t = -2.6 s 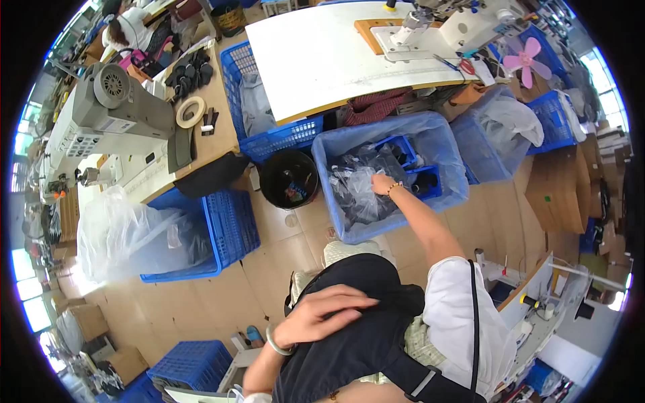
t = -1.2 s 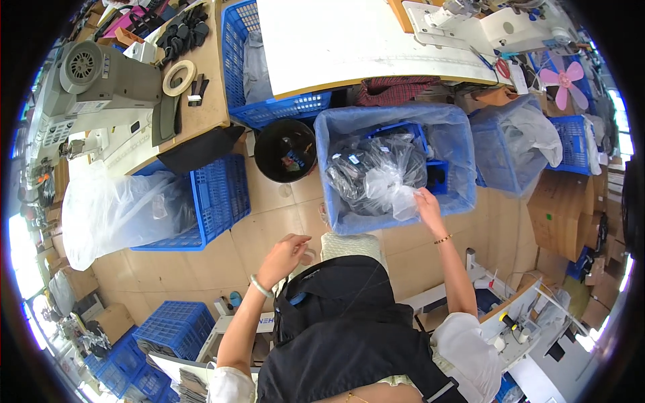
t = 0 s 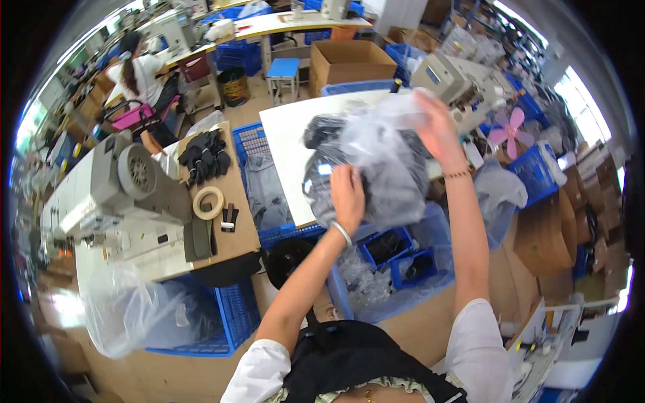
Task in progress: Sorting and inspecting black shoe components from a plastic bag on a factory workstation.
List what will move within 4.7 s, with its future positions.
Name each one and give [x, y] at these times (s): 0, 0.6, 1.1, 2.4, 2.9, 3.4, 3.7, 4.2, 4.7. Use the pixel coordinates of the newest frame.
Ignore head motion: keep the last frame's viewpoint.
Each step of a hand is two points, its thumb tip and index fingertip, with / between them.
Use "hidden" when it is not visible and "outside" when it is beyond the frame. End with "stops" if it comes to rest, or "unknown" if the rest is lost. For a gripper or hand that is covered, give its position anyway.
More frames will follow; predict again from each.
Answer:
large bundle of clear bags of black parts: [367, 167] [343, 154] [343, 154] [343, 154] [343, 154] [345, 152] [355, 143] [344, 149] [342, 149]
large blue plastic-lined bin: [391, 264] [391, 264] [381, 256] [450, 319] stops
left hand: [351, 171]/[347, 172] [318, 230]/[322, 226] [329, 288]/[322, 287] outside unknown
right hand: [407, 104]/[404, 93] [403, 301]/[404, 309] [376, 310]/[381, 311] [407, 227]/[407, 223] [352, 140]/[348, 126] [355, 136]/[356, 134] [368, 170]/[363, 168] [352, 141]/[352, 135] [355, 124]/[351, 124]

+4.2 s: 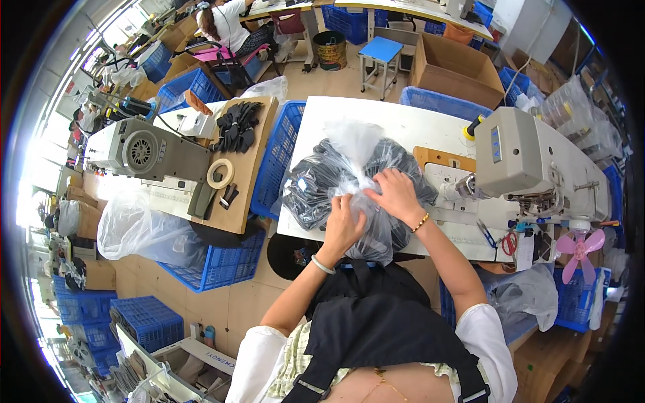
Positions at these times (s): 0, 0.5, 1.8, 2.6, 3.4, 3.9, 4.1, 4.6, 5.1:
left hand: [358, 206]/[348, 193] [359, 177]/[362, 166] [352, 180]/[350, 180] [363, 180]/[354, 176] [362, 167]/[362, 175] [378, 166]/[366, 167] [368, 162]/[362, 160] [366, 169]/[355, 175] [357, 173]/[354, 175]
right hand: [370, 188]/[377, 179] [381, 170]/[377, 167] [377, 214]/[372, 205] [362, 184]/[371, 176] [370, 171]/[371, 168] [378, 170]/[377, 164] [369, 168]/[371, 162] [368, 178]/[367, 168] [368, 186]/[368, 174]

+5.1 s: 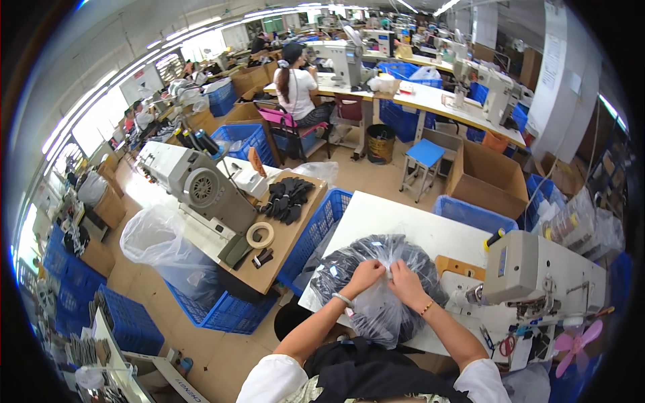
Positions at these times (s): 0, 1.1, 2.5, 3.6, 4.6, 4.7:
large bundle of clear bags of black parts: [380, 287] [381, 280] [384, 283] [377, 313] stops
small clear bag with blue label: hidden hidden [390, 248] [364, 181] [362, 199] [358, 200]
left hand: [383, 267]/[380, 268] [383, 273]/[390, 267] [372, 243]/[383, 236] [360, 121]/[373, 118] [296, 219]/[327, 205] [301, 236]/[334, 218]
right hand: [391, 280]/[392, 270] [389, 288]/[395, 288] [385, 292]/[394, 289] [400, 246]/[441, 206] [407, 220]/[398, 217] [403, 223]/[394, 220]

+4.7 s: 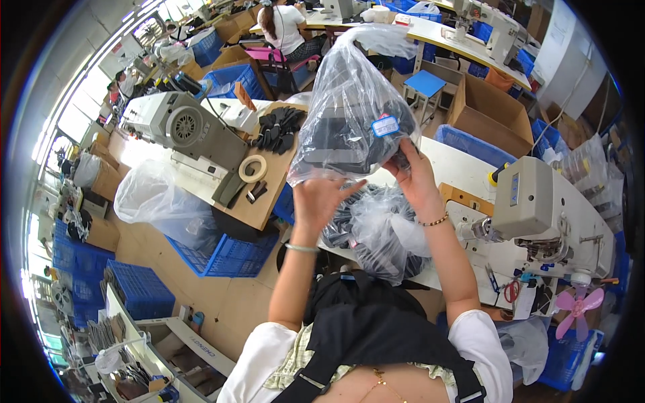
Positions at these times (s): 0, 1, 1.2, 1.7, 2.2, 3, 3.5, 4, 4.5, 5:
small clear bag with blue label: [351, 116] [360, 168] [362, 166] [371, 178] [360, 183] [369, 185] [373, 179] [370, 183] [358, 185] [384, 137]
left hand: [288, 157]/[325, 137] [333, 199]/[332, 166] [338, 196]/[337, 166] [346, 183]/[346, 168] [343, 192]/[352, 191] [361, 183]/[362, 174] [359, 186]/[370, 186] [357, 194]/[362, 185] [346, 191]/[358, 190] [352, 143]/[368, 138]
right hand: [402, 141]/[392, 139] [403, 179]/[388, 176] [406, 176]/[390, 176] [389, 189]/[387, 172] [398, 201]/[388, 193] [386, 203]/[393, 176] [387, 204]/[390, 202] [394, 210]/[392, 201] [379, 218]/[384, 183] [400, 127]/[396, 117]

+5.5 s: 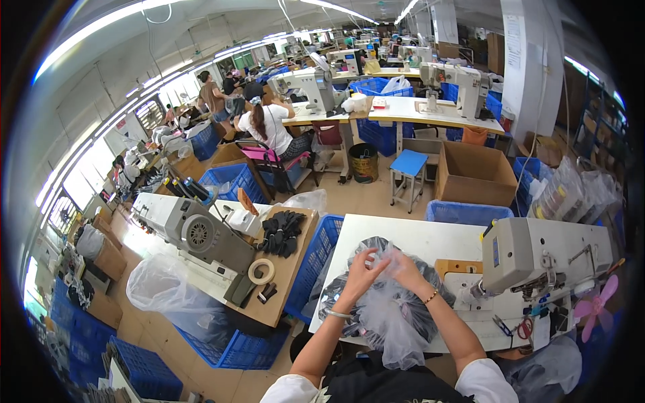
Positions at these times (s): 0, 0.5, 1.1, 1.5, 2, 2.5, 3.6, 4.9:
small clear bag with blue label: [381, 260] [377, 259] [373, 265] [378, 260] [367, 255] [377, 258] [384, 258] [408, 271]
left hand: [382, 261]/[375, 251] [364, 245]/[367, 244] [358, 256]/[357, 251] [354, 250]/[355, 244] [379, 258]/[379, 249] [399, 260]/[402, 247] [381, 248]/[382, 238] [376, 271]/[394, 251]
right hand: [385, 266]/[386, 259] [397, 272]/[394, 266] [388, 283]/[381, 273] [370, 278]/[367, 272] unknown

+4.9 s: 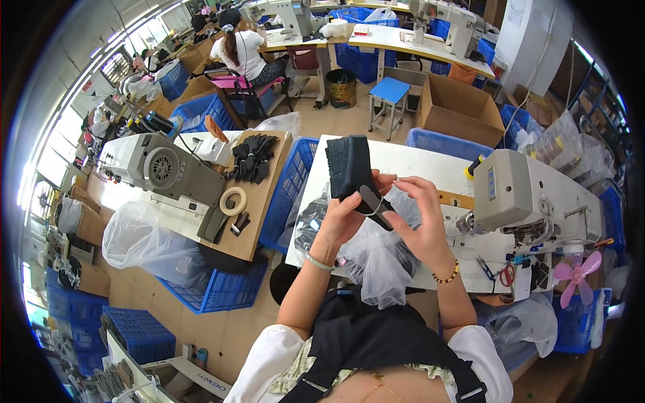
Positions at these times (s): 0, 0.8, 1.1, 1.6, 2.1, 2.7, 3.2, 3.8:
banded stack of black shoe pieces: [355, 176] [362, 195] [366, 198] [367, 199] [366, 199] [365, 198] [364, 197] [371, 201]
left hand: [359, 193]/[378, 171] [388, 216]/[384, 204] [389, 221]/[387, 208] [382, 223]/[380, 211] [383, 223]/[380, 213] [382, 223]/[377, 211] [378, 222]/[375, 211] [370, 225]/[370, 214]
right hand: [384, 218]/[398, 183] [395, 207]/[393, 187] [396, 205]/[393, 187] [397, 212]/[382, 197] [385, 216]/[389, 202] [387, 214]/[379, 203] [375, 221]/[381, 201] [390, 218]/[385, 199]

